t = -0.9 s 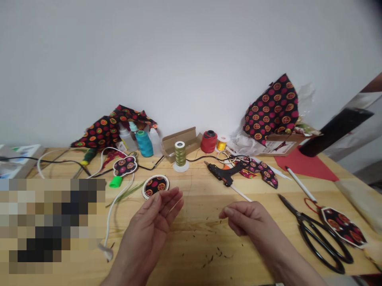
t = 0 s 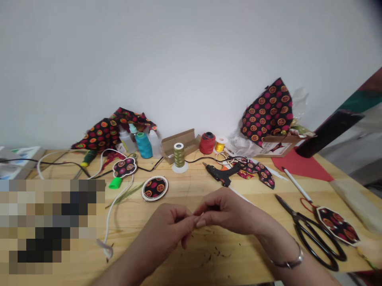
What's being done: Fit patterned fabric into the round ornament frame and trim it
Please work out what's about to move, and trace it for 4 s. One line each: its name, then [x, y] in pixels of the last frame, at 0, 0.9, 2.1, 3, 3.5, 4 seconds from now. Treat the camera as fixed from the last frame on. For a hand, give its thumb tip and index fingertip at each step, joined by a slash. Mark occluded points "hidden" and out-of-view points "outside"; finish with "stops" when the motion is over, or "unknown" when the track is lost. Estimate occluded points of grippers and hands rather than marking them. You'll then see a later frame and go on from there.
thin olive green thread: [194, 216] [187, 196] [186, 199] [180, 166] [191, 170] [190, 178]
left hand: [202, 219]/[191, 239] [181, 208]/[181, 222] [192, 199]/[190, 210] [184, 180]/[187, 183] [189, 190]/[188, 193] [183, 192]/[184, 195]
right hand: [195, 226]/[192, 227] [232, 175]/[226, 174] [187, 197]/[189, 205] [177, 136]/[183, 148] [192, 139]/[195, 145] [195, 162]/[198, 161]

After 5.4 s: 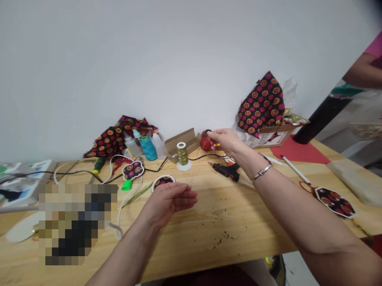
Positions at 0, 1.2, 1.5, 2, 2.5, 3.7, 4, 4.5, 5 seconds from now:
thin olive green thread: [199, 163] [195, 170] [193, 196] [184, 192] [194, 180] [199, 171] [197, 172] [202, 174] [198, 167]
left hand: [189, 187]/[189, 190] [179, 185]/[179, 194] [182, 187]/[182, 199] [185, 190]/[184, 204] [177, 196]/[177, 204] [186, 200]/[188, 208] [188, 201]/[190, 208] [188, 209]/[191, 215] [190, 174]/[196, 165]
right hand: [206, 131]/[204, 133] [213, 152]/[221, 160] [203, 172]/[204, 179] [190, 190]/[181, 195] [210, 168]/[218, 173] [212, 134]/[215, 137] [213, 129]/[218, 133] [216, 124]/[222, 130] [195, 139]/[202, 148]

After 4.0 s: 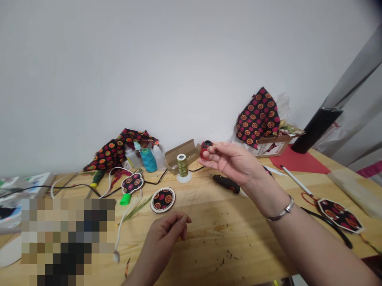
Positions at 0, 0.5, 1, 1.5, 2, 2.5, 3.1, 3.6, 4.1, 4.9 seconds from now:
thin olive green thread: [198, 187] [203, 188] [199, 182] [196, 189] [199, 187] [187, 193] [188, 195] [189, 197] [198, 203] [206, 203]
left hand: [189, 217]/[191, 224] [189, 226]/[192, 232] [191, 189]/[196, 179] [197, 201]/[200, 204] [188, 193]/[187, 199] [177, 190]/[175, 189] [177, 187]/[177, 188] [183, 189]/[182, 194] [197, 202]/[197, 211] [191, 209]/[189, 189]
right hand: [213, 143]/[218, 148] [215, 139]/[221, 146] [196, 155]/[203, 164] [202, 156]/[206, 163] [212, 174]/[212, 180] [200, 191]/[198, 198] [199, 194]/[201, 203] [198, 195]/[201, 201] [199, 204]/[193, 203] [214, 200]/[217, 206]

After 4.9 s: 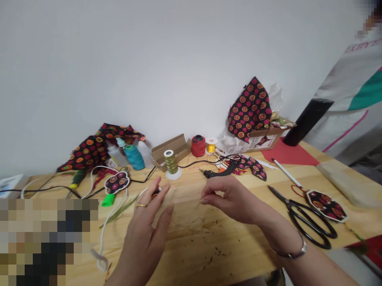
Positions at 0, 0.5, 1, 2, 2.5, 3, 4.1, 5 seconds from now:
large black scissors: [295, 209] [295, 209] [295, 209] [303, 205] [305, 204] hidden [204, 234] [235, 215]
thin olive green thread: [191, 203] [194, 216] [193, 206] [185, 201] [183, 202] [180, 203] [189, 208] [179, 202]
left hand: [175, 209]/[174, 188] [195, 216]/[200, 215] [194, 216]/[196, 218] [183, 205]/[184, 203] unknown
right hand: [200, 199]/[202, 205] [196, 212]/[199, 220] [225, 188]/[225, 194] unknown

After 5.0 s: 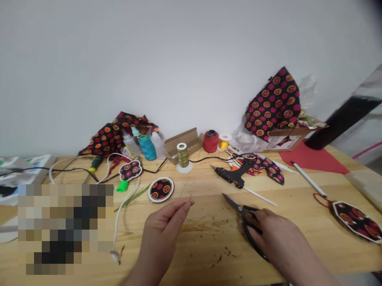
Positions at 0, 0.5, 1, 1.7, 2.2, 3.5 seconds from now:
thin olive green thread: [191, 196] [202, 207] [206, 214] [205, 221] [197, 226] [190, 239]
left hand: [190, 206]/[192, 202] [200, 211]/[204, 209] [201, 218]/[207, 203] [205, 224]/[206, 233] [197, 210]/[200, 214] [196, 205]/[199, 211]
right hand: [251, 223]/[253, 226] [212, 213]/[206, 211] [210, 207]/[217, 215] [210, 248]/[208, 263] outside/[199, 285] outside

